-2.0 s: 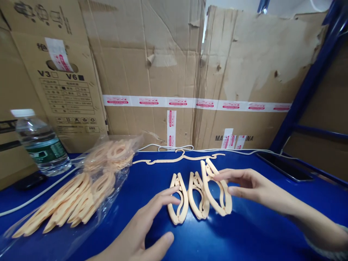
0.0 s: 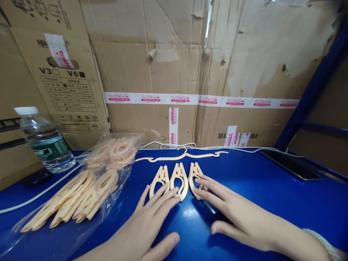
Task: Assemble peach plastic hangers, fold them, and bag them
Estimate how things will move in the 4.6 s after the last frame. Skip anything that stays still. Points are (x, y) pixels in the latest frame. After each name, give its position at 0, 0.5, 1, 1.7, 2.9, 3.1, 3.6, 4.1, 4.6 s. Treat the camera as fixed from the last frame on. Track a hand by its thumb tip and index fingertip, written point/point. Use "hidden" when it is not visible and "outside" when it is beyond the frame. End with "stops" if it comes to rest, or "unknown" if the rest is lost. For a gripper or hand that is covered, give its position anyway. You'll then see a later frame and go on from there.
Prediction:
peach folding hanger: (185, 154) (185, 154) (184, 155) (205, 143) (185, 167) (183, 166) (189, 194) (183, 207) (187, 200)
left hand: (177, 237)/(184, 200) (166, 212)/(176, 201) (164, 207)/(175, 194) (156, 184)/(157, 172) (159, 191)/(165, 179) (158, 190)/(164, 179) (161, 187)/(157, 173) (171, 198)/(168, 186) (177, 213)/(182, 195)
right hand: (211, 230)/(195, 190) (218, 165)/(211, 159) (206, 157)/(202, 156) (232, 164)/(231, 161) (245, 174)/(226, 167) (236, 175)/(222, 163) (225, 171)/(218, 166) (206, 218)/(193, 210) (211, 224)/(194, 200)

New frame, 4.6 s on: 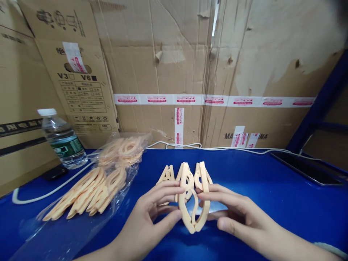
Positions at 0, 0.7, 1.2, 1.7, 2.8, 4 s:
peach folding hanger: (166, 177) (166, 177) (166, 177) (166, 184) (169, 160) (169, 160)
peach folding hanger: (186, 178) (186, 178) (186, 178) (186, 181) (183, 158) (183, 158)
peach folding hanger: (203, 177) (203, 177) (203, 177) (206, 182) (197, 158) (197, 158)
peach folding hanger: (194, 199) (223, 172) (225, 185) (223, 179) (213, 161) (213, 161)
clear plastic bag: hidden hidden hidden hidden (107, 158) (209, 228)
left hand: (183, 212)/(189, 194) (182, 211)/(189, 198) (177, 236)/(191, 199) (197, 232)/(194, 188) (141, 146)/(146, 145) outside
right hand: (218, 224)/(200, 200) (230, 181)/(219, 175) (228, 192)/(218, 175) (207, 218)/(198, 179) (223, 153)/(217, 155) (201, 238)/(181, 191)

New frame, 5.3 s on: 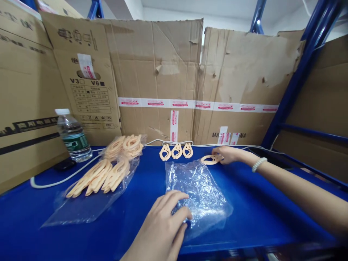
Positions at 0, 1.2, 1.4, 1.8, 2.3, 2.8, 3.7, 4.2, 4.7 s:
peach folding hanger: (188, 150) (188, 150) (188, 150) (188, 150) (188, 150) (188, 150) (188, 150) (190, 152) (217, 162)
peach folding hanger: (212, 159) (219, 197) (225, 225) (206, 198) (204, 189) (210, 192) (210, 184) (202, 186) (202, 186)
clear plastic bag: (196, 196) (188, 194) (188, 190) (188, 185) (186, 189) (190, 191) (195, 193) (189, 194) (189, 201)
left hand: (180, 220)/(191, 222) (180, 218)/(193, 202) (183, 215)/(195, 199) (187, 210)/(201, 197) (195, 211)/(199, 194) (195, 163)/(196, 158) (197, 174)/(196, 173) (179, 214)/(195, 218) (176, 217)/(193, 213)

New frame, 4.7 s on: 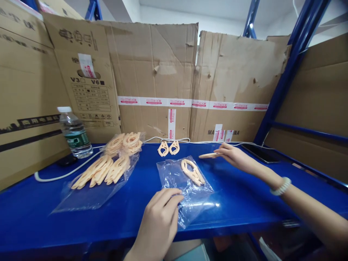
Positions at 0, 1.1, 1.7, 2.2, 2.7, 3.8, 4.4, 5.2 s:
peach folding hanger: (174, 148) (174, 148) (174, 148) (174, 148) (174, 148) (183, 175) (195, 176) (200, 208)
peach folding hanger: (211, 155) (196, 190) (192, 175) (185, 172) stops
left hand: (173, 201)/(188, 198) (177, 198)/(188, 188) (174, 200)/(187, 186) (177, 203)/(188, 192) (173, 206)/(183, 203) (173, 182)/(172, 165) (172, 190)/(170, 176) (172, 196)/(175, 197)
right hand: (219, 154)/(213, 155) (201, 221)/(196, 215) (193, 195)/(193, 197) (191, 183)/(193, 184) (173, 151)/(171, 147) (197, 168)/(191, 163) (216, 172)/(211, 164) (228, 245)/(214, 232)

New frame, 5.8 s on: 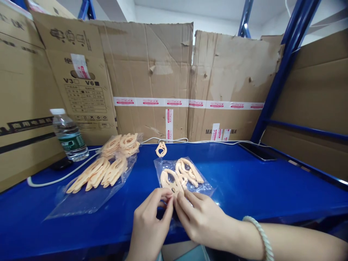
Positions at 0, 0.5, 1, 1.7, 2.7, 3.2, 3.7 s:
peach folding hanger: (161, 149) (161, 149) (161, 149) (171, 149) (166, 173) (150, 147) (150, 147)
peach folding hanger: (171, 183) (165, 177) stops
left hand: (170, 196)/(174, 198) (168, 198)/(174, 200) (165, 200)/(178, 203) (166, 200)/(179, 195) (165, 198)/(175, 189) (167, 199)/(177, 196) (166, 203)/(167, 208)
right hand: (180, 211)/(173, 200) (181, 221)/(171, 202) (174, 147)/(163, 145) (180, 146)/(175, 146) (182, 198)/(178, 192) (191, 191)/(188, 191) (209, 190)/(210, 191)

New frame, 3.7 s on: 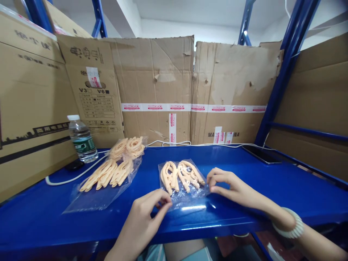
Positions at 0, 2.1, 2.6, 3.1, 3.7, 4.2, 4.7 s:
clear plastic bag: (183, 184) (160, 153) stops
left hand: (170, 200)/(171, 205) (162, 173)/(171, 169) (173, 186)/(185, 185) (172, 180)/(180, 180) (166, 169)/(171, 166) (163, 167)/(168, 162) (162, 173)/(170, 170)
right hand: (210, 189)/(212, 191) (232, 140)/(233, 143) unknown

